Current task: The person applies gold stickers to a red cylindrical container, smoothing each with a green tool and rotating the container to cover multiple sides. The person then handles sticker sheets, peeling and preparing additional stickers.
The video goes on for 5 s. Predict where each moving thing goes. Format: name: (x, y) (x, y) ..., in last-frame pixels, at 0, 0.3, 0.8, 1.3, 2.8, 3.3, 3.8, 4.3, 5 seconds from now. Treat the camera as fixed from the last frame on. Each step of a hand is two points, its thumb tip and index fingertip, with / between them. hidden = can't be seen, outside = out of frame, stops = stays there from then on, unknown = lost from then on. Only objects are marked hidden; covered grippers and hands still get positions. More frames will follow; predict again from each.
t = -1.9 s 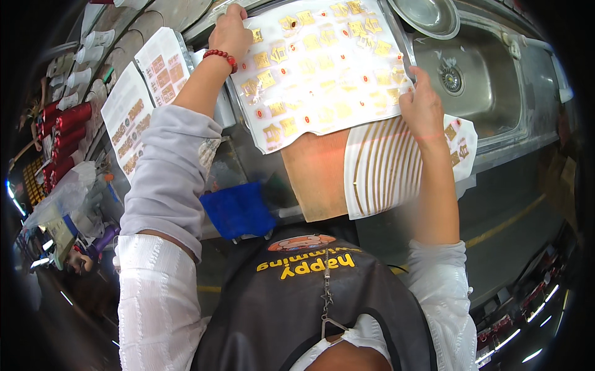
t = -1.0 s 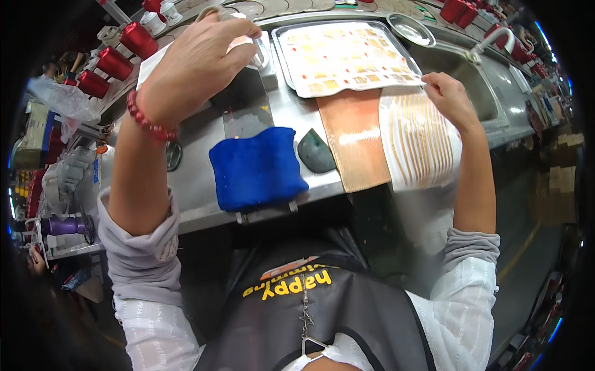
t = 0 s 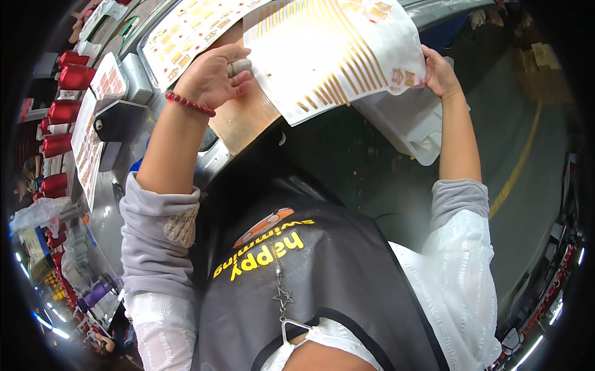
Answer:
white sheet of curved gold stripe stickers: (321, 51) (326, 50) (357, 50) (243, 62) (258, 89) (257, 91) (257, 92) (256, 95) (252, 94)
left hand: (248, 51)/(251, 52) (255, 42)/(254, 41) (287, 39)/(286, 29) (176, 87)/(176, 71) (240, 13)/(241, 11) (246, 9)/(244, 14) stops
right hand: (424, 48)/(408, 49) (429, 44)/(414, 36) (463, 47)/(443, 28) (362, 25)/(341, 7) (292, 17)/(286, 7) (262, 3)/(269, 1) (252, 7)/(256, 3) (261, 7)/(251, 2) (281, 13)/(276, 10)

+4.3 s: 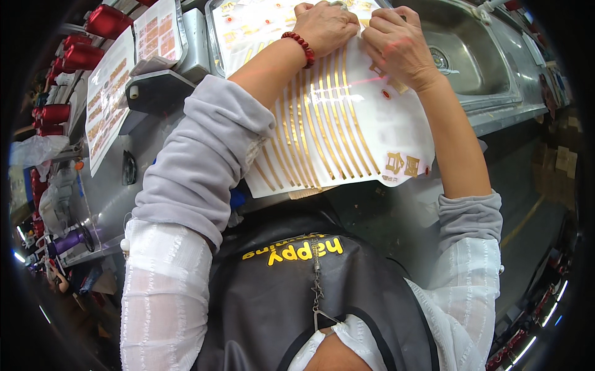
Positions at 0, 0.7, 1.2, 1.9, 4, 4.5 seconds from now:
white sheet of curved gold stripe stickers: (314, 121) (312, 120) (309, 122) (285, 101) (282, 98) (283, 105)
white sheet piece with large gold characters: hidden hidden hidden (395, 119) (399, 139) (396, 134)
left hand: (351, 29)/(348, 32) (351, 30)/(344, 33) (352, 27)/(351, 22) (348, 101)/(345, 68) (351, 108)/(342, 81) (355, 136)/(350, 106)
right hand: (370, 41)/(363, 29) (388, 62)/(387, 58) (397, 58)/(392, 51) (402, 66)/(391, 58) (439, 123)/(431, 110) (440, 106)/(432, 94)

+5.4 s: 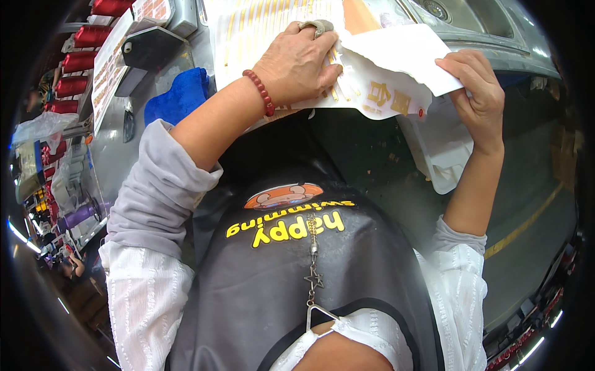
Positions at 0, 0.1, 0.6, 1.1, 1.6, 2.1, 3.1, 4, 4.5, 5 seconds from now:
white sheet of curved gold stripe stickers: (260, 37) (260, 38) (273, 31) (265, 37) (254, 43) (250, 50) (245, 63) (280, 28) (272, 39) (269, 39)
white sheet piece with large gold characters: (395, 67) (396, 68) (414, 67) (399, 70) (402, 83) (414, 106) (448, 139) (429, 68) (437, 83) (434, 105)
left hand: (335, 66)/(331, 37) (335, 65)/(332, 36) (376, 66)/(390, 41) (341, 52)/(345, 25) (335, 71)/(334, 49) (340, 68)/(334, 46) (337, 68)/(331, 49) (385, 25)/(402, 29) (343, 71)/(353, 57) (341, 69)/(352, 52)
right hand: (453, 77)/(442, 59) (459, 82)/(448, 63) (454, 81)/(442, 53) (420, 48)/(412, 33) (427, 64)/(419, 45) (440, 107)/(440, 81) (501, 142)/(499, 122) (461, 48)/(450, 33) (481, 80)/(474, 63) (484, 116)/(480, 103)

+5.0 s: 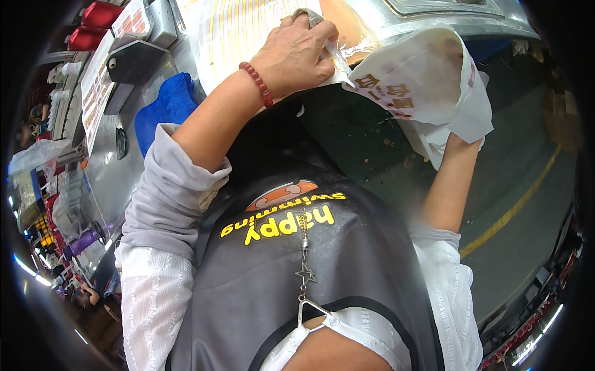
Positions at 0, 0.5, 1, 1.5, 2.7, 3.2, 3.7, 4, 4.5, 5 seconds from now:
white sheet of curved gold stripe stickers: (246, 32) (264, 33) (264, 33) (256, 41) (288, 54) (288, 54) (288, 54) (288, 54) (275, 45) (281, 47)
white sheet piece with large gold characters: (418, 79) (425, 63) (417, 50) (416, 80) outside outside outside outside outside outside
left hand: (321, 55)/(330, 38) (378, 46)/(371, 32) (364, 50)/(362, 14) (321, 81)/(337, 69) unknown
right hand: (470, 82)/(463, 70) (460, 65)/(448, 48) (458, 48)/(437, 24) (451, 72)/(445, 48) unknown

